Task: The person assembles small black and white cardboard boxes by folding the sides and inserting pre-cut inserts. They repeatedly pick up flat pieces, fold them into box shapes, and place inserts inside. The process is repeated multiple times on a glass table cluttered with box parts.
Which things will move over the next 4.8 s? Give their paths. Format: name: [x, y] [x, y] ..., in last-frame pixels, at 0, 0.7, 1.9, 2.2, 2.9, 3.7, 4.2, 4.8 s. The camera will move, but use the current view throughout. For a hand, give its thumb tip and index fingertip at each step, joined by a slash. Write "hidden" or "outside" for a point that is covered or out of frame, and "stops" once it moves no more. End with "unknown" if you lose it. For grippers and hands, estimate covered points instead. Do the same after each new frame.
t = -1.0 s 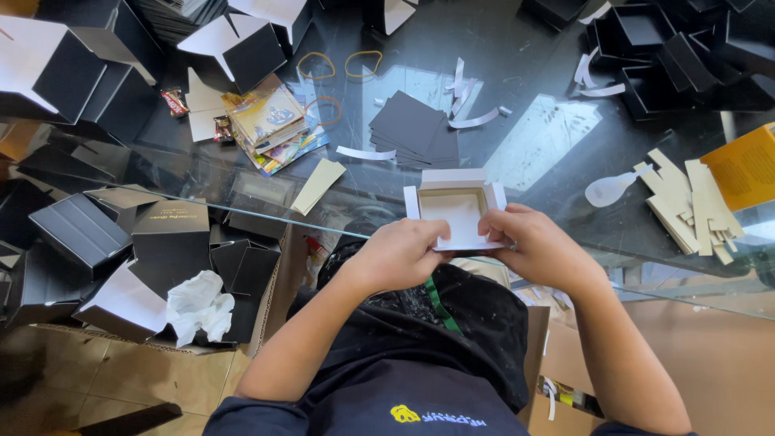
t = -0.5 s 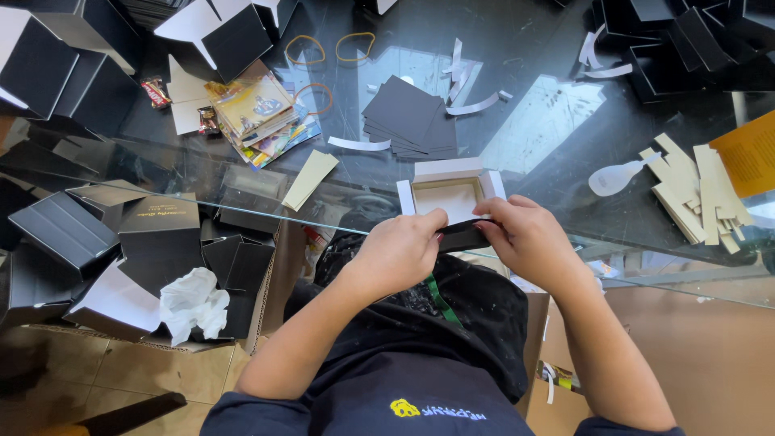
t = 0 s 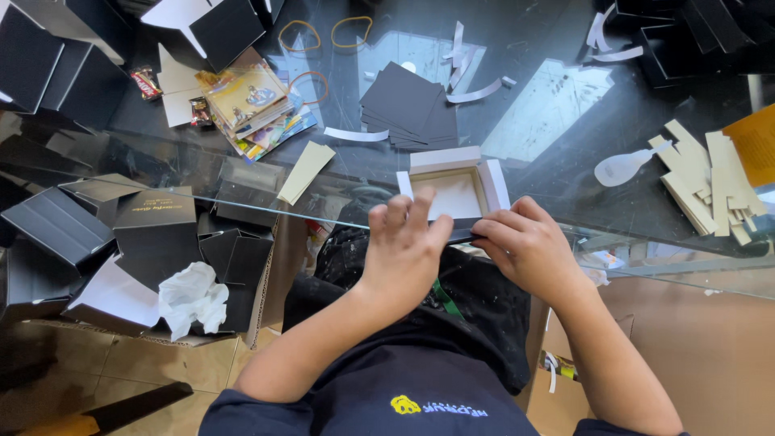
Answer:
left hand: [431, 233]/[437, 232] [449, 249]/[451, 242] [434, 226]/[438, 210] [438, 236]/[433, 235] [423, 239]/[431, 235] [442, 238]/[441, 225] [432, 227]/[438, 216] [436, 226]/[424, 226]
right hand: [474, 235]/[473, 233] [461, 236]/[470, 241] [476, 226]/[477, 220] [476, 226]/[473, 224] [474, 225]/[475, 230] [489, 212]/[486, 209] [480, 201]/[483, 169] [443, 232]/[443, 212]

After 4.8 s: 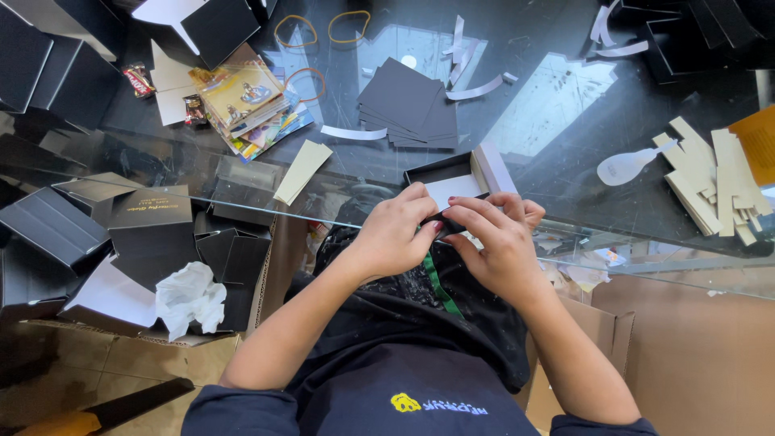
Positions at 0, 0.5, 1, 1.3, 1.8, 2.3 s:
left hand: [437, 226]/[426, 225] [460, 216]/[448, 212] [468, 211]/[462, 213] [468, 212]/[462, 214] [453, 218]/[445, 206] [430, 232]/[434, 230]
right hand: [445, 232]/[445, 212] [472, 223]/[475, 200] [473, 220]/[475, 201] [477, 224]/[478, 209] [476, 224]/[480, 214] [477, 228]/[481, 224]

